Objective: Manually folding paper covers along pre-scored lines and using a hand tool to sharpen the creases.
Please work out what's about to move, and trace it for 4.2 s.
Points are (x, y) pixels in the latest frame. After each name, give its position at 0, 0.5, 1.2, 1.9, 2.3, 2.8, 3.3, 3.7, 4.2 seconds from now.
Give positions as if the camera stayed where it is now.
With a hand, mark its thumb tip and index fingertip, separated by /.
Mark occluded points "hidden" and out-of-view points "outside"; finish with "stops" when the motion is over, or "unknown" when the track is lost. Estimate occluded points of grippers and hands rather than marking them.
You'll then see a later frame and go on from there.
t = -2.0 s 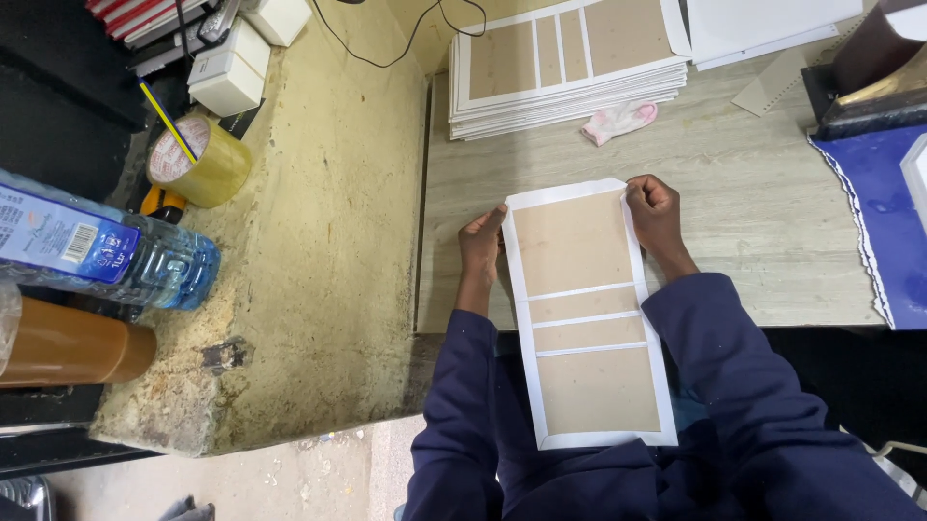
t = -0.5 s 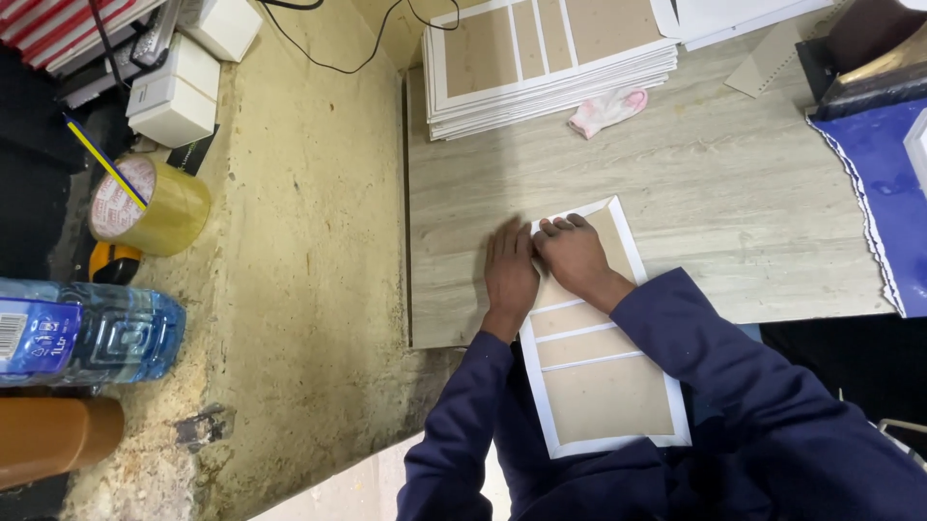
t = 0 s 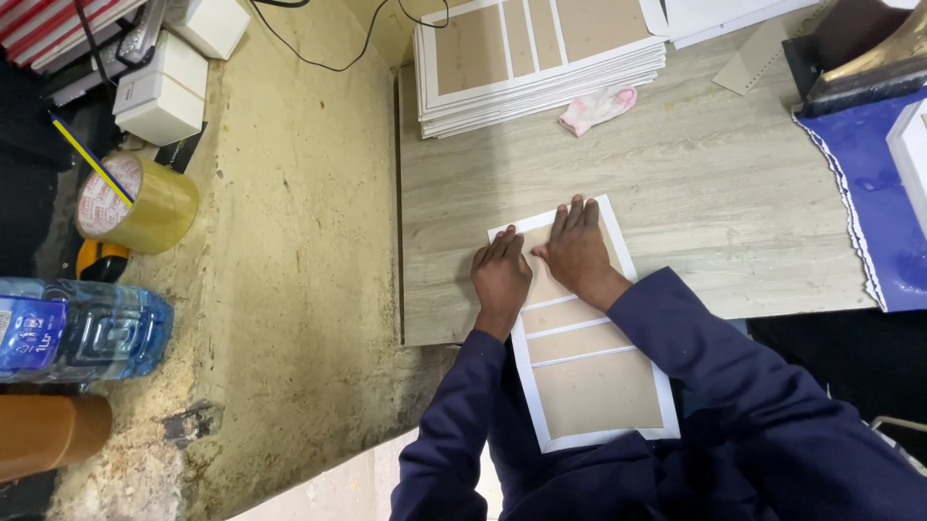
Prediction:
white paper cover with brown board panels: (582, 324) (584, 328) (586, 322) (581, 324) (580, 323) (579, 325) (580, 341) (476, 225) (574, 232)
small white and pink sock: (597, 110) (597, 110) (553, 130) (538, 217) (561, 212) (571, 187) (664, 171) (668, 176) (714, 163)
left hand: (514, 249)/(522, 238) (518, 245)/(519, 221) (534, 246)/(545, 229) (527, 248)/(538, 238) (524, 248)/(534, 240) (516, 267)/(520, 261) (526, 325)/(533, 325) (463, 264)/(436, 304) (519, 260)/(498, 225)
right hand: (530, 246)/(560, 212) (533, 248)/(562, 219) (552, 164)/(542, 151) (541, 221)/(544, 222) (566, 224)/(568, 224) (571, 186)/(570, 177) (659, 175)/(662, 167) (665, 182)/(663, 176) (730, 165)/(721, 162)

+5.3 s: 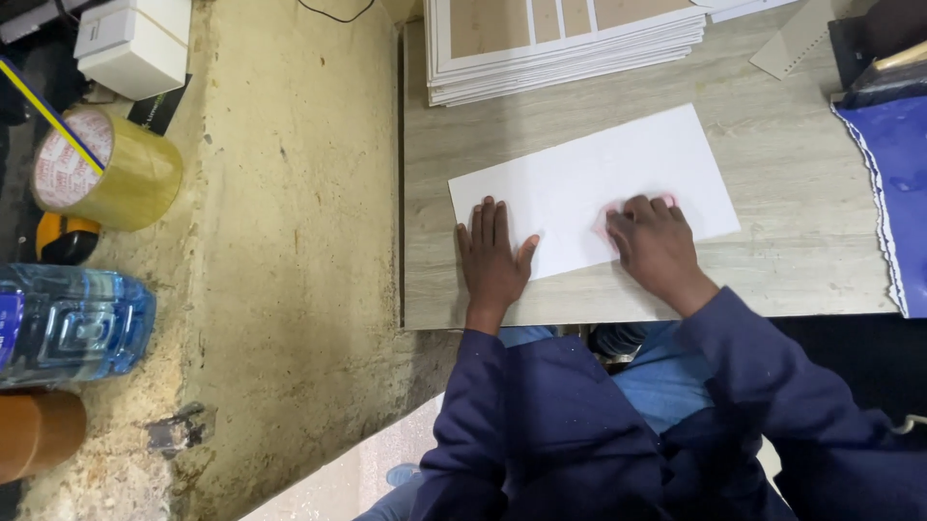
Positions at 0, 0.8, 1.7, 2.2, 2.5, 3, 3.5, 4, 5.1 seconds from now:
small white and pink sock: (626, 217) (616, 182) (582, 220) (598, 155) (598, 233) (571, 157) (596, 259) (541, 163) (555, 263)
left hand: (538, 237)/(501, 206) (547, 231)/(505, 202) (533, 224)/(506, 195) (534, 226)/(508, 197) (532, 224)/(507, 195) (533, 224)/(508, 195) (520, 222)/(497, 198) (514, 222)/(496, 195) (507, 225)/(498, 197)
right hand: (611, 231)/(611, 226) (614, 188)/(614, 182) (577, 231)/(572, 227) (604, 147)/(603, 152) (581, 247)/(576, 239) (573, 168)/(571, 172) (597, 275)/(593, 269) (547, 172)/(546, 176) (565, 271)/(562, 272)

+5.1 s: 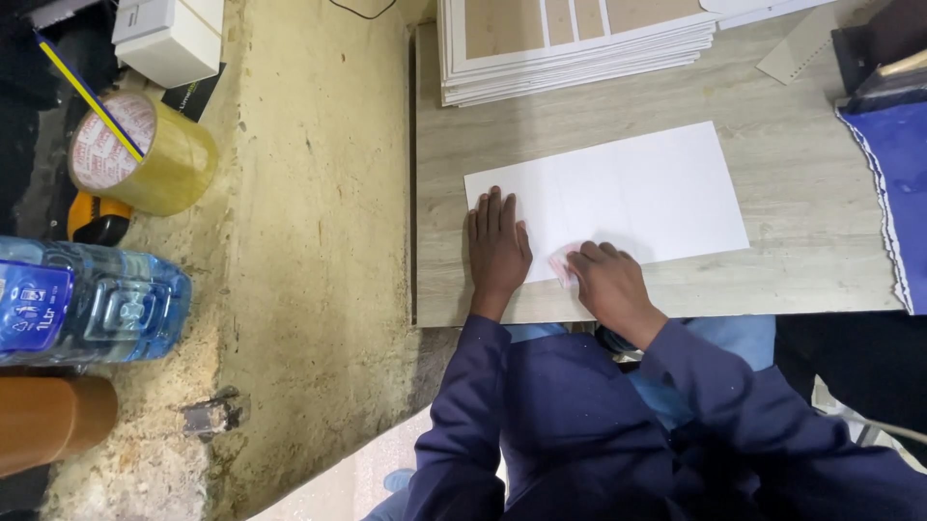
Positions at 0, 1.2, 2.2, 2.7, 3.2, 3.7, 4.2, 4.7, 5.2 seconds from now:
white paper cover with brown board panels: (604, 205) (606, 207) (603, 207) (608, 197) (616, 190) (599, 208) (602, 205) (605, 208) (595, 213)
small white and pink sock: (568, 262) (568, 160) (570, 149) (496, 157) (468, 214) (703, 138) (532, 259) (522, 259) (702, 121)
left hand: (521, 224)/(512, 197) (524, 227)/(511, 201) (633, 243)/(627, 211) (622, 237)/(604, 198) (611, 252)/(597, 206) (501, 211)/(496, 180) (505, 204)/(489, 178) stops
right hand: (578, 270)/(575, 272) (576, 169)/(586, 156) (579, 152)/(588, 133) (499, 160)/(512, 159) (471, 220)/(479, 216) (718, 140)/(726, 146) (525, 263)/(536, 262) (527, 266)/(522, 265) (714, 120)/(722, 126)

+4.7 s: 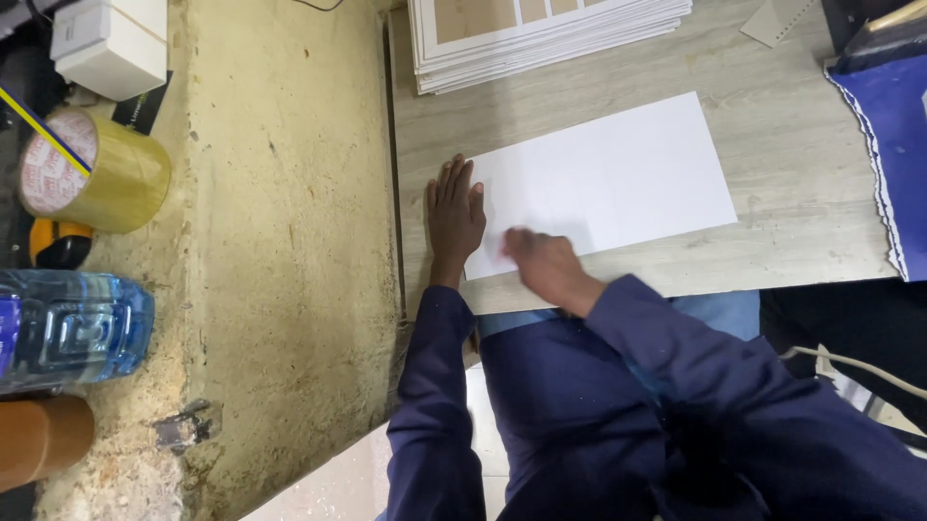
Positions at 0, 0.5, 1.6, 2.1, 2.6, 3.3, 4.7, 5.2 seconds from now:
white paper cover with brown board panels: (591, 187) (579, 193) (593, 198) (745, 88) outside outside outside outside
small white and pink sock: (510, 243) (688, 89) (440, 163) (458, 180) (467, 183) (473, 180) stops
left hand: (481, 185)/(471, 165) (482, 188)/(470, 166) (434, 184)/(428, 182) (437, 194)/(436, 190) (451, 190)/(445, 187) (454, 188)/(450, 184) stops
right hand: (515, 251)/(511, 250) (701, 87)/(709, 93) (513, 305)/(516, 244) (796, 144)/(785, 169) outside (527, 45)/(508, 20) (476, 53)/(466, 31) (492, 23)/outside

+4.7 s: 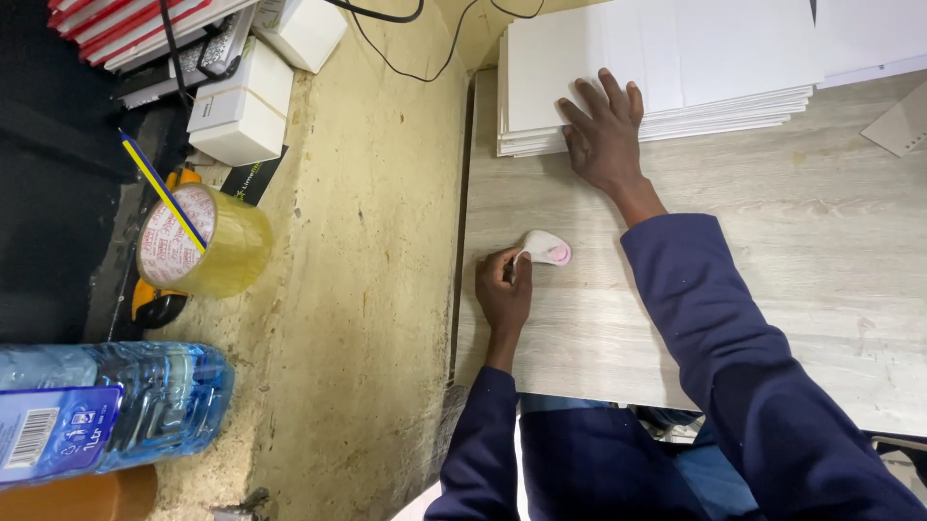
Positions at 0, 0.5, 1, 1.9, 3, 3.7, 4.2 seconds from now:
white paper cover with brown board panels: (872, 32) (872, 32) (872, 32) (926, 18) outside outside outside
right hand: (567, 127)/(560, 106) (588, 102)/(616, 54) (887, 57)/(850, 78) outside outside outside outside

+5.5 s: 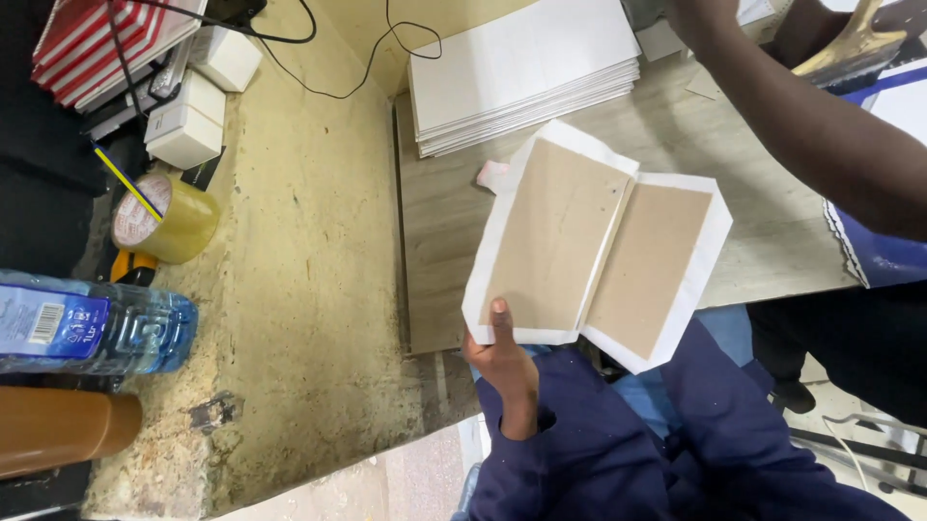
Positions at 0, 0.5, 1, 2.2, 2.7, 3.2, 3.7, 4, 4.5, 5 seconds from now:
white paper cover with brown board panels: (601, 249) (564, 309) (567, 304) (550, 264) stops
left hand: (499, 310)/(507, 313) (430, 362)/(433, 349) (426, 286)/(415, 275) (463, 238)/(464, 220) (515, 216)/(516, 215) (513, 230)/(510, 216) (508, 234)/(504, 222) (505, 236)/(503, 227) (486, 235)/(474, 227) (476, 236)/(476, 235)
right hand: (654, 208)/(624, 210) (687, 210)/(646, 233) (661, 225)/(655, 230) (537, 224)/(549, 193) (528, 233)/(536, 208) (530, 232)/(535, 224) (532, 230)/(534, 207) (530, 229)/(544, 207) (533, 225)/(545, 201) (553, 220)/(575, 210)

